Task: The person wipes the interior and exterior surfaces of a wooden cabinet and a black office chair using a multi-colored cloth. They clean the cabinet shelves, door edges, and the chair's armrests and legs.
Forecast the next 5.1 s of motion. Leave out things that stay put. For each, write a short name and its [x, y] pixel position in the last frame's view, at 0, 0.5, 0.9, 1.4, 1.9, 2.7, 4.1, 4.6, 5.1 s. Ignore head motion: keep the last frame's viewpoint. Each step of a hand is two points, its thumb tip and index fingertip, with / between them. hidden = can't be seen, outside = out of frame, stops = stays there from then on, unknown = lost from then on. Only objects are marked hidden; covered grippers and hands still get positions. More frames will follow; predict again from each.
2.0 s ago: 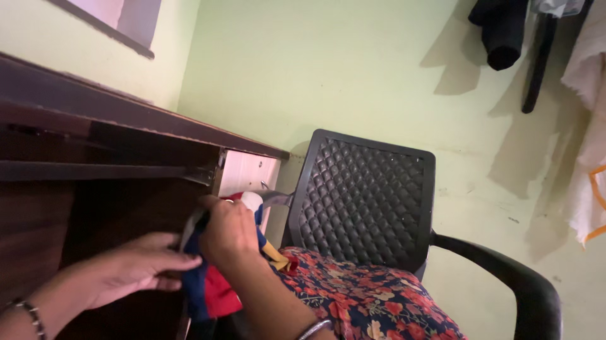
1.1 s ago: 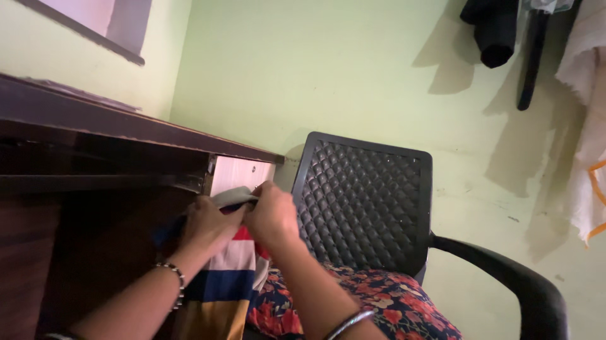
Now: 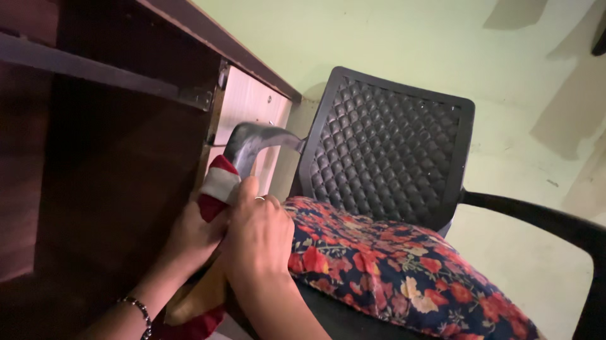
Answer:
multi-colored striped cloth: [208, 241] [207, 264] [207, 255] [204, 264] [190, 274] outside outside outside outside
left hand: [237, 210]/[224, 189] [234, 241]/[219, 223] [213, 222]/[222, 210] [187, 221]/[218, 221] [173, 257]/[167, 246] outside outside/[46, 334] outside outside
right hand: [240, 219]/[250, 199] [200, 238]/[207, 225] [202, 266]/[212, 215] [185, 325]/[190, 256] [187, 297]/[203, 244] [25, 330]/[36, 327] outside/[56, 338] outside outside

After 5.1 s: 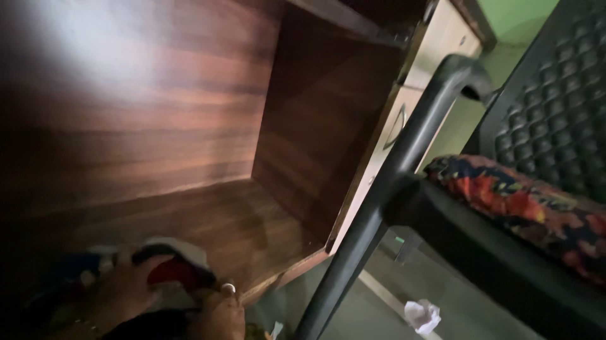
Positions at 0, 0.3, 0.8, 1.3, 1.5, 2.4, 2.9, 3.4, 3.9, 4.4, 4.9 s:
multi-colored striped cloth: [147, 283] [175, 258] [214, 141] [237, 97] [213, 88] [224, 33] [296, 59] [277, 53] outside outside [262, 38]
left hand: [170, 288]/[163, 270] [187, 224]/[187, 227] [230, 67]/[236, 69] [218, 49]/[231, 48] [205, 35]/[224, 28] [229, 3]/outside [305, 43]/[307, 43] [293, 23]/[299, 25] outside outside [266, 8]/[277, 9]
right hand: [181, 314]/[194, 283] [229, 253]/[242, 233] [257, 129]/[276, 137] [279, 42]/[286, 3] [276, 40]/outside [237, 24]/outside [317, 61]/[331, 18] [316, 69]/[321, 15] [167, 12]/outside outside [317, 46]/outside

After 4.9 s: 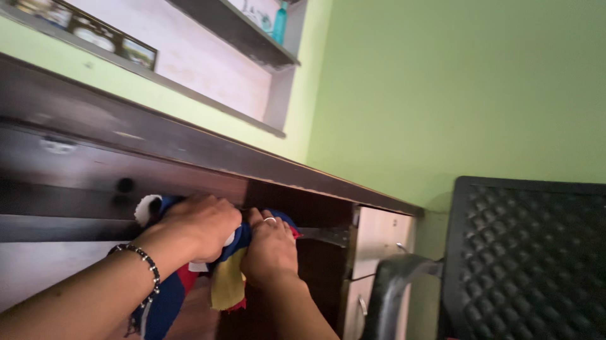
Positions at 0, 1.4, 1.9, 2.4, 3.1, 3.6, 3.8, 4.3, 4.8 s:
multi-colored striped cloth: [204, 260] [252, 258] [254, 262] [250, 265] [133, 267] [93, 267] [112, 265] [196, 254] [237, 262]
left hand: [204, 241]/[215, 236] [263, 250]/[263, 240] [265, 251]/[263, 241] [266, 257]/[264, 242] [186, 231]/[185, 220] [150, 215]/[145, 210] [156, 219]/[148, 224] [215, 213]/[205, 216] [248, 223]/[240, 225]
right hand: [254, 250]/[254, 208] [276, 244]/[281, 222] [280, 243]/[283, 222] [279, 249]/[283, 230] [199, 255]/[202, 212] [164, 254]/[163, 211] [179, 246]/[182, 222] [237, 259]/[238, 228] [272, 240]/[272, 230]

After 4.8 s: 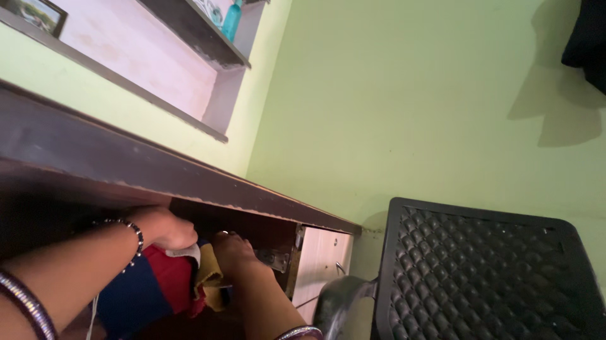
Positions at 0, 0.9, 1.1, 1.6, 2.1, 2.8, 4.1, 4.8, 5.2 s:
multi-colored striped cloth: [170, 281] [173, 288] [176, 298] [282, 319] outside [363, 337] [305, 333] outside outside
left hand: [189, 236]/[179, 237] [214, 244]/[203, 254] [202, 256]/[211, 245] [257, 270]/[271, 253] [364, 274]/[344, 299] [362, 263]/[372, 252] [315, 225]/[306, 220] [317, 282]/[291, 271] [283, 337]/[275, 332]
right hand: [218, 255]/[219, 243] [226, 275]/[228, 264] [236, 280]/[235, 253] [373, 275]/[349, 250] [429, 286]/[416, 275] [398, 265]/[402, 292] [373, 267]/[369, 242] [312, 320]/[320, 310] outside

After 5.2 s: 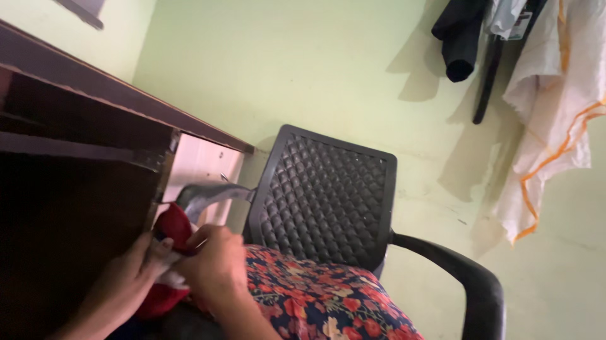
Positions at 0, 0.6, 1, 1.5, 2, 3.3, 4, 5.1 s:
multi-colored striped cloth: [170, 264] [170, 265] [160, 302] [165, 319] [166, 314] outside outside outside
left hand: [170, 238]/[163, 239] [192, 239]/[181, 250] [181, 239]/[175, 262] [156, 252]/[180, 261] [150, 260]/[172, 259] [149, 285]/[171, 288] outside [143, 324]/[150, 335]
right hand: [179, 257]/[194, 243] [192, 265]/[197, 261] [181, 269]/[185, 262] [161, 323]/[174, 261] [157, 331]/[166, 270] outside outside outside

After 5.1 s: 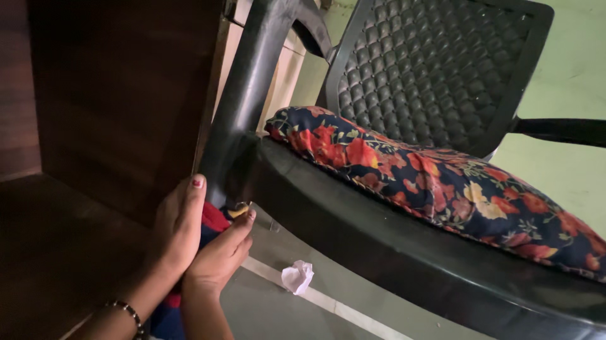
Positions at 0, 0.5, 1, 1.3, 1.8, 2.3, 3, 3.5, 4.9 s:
multi-colored striped cloth: [201, 247] [191, 265] [185, 283] [180, 289] [174, 311] outside [182, 231] [348, 223] [379, 201]
left hand: [195, 178]/[206, 196] [179, 202]/[192, 224] [174, 213]/[184, 238] [175, 226]/[183, 240] [157, 261]/[169, 267] [147, 278]/[160, 274] [179, 91]/[188, 125] [331, 120]/[318, 144] [273, 171]/[300, 139]
right hand: [252, 214]/[229, 210] [243, 236]/[224, 230] [236, 246]/[225, 241] [229, 259]/[219, 251] [219, 285]/[209, 273] [192, 333]/[198, 328] [272, 163]/[304, 199] [474, 143]/[518, 61] [349, 134]/[376, 79]

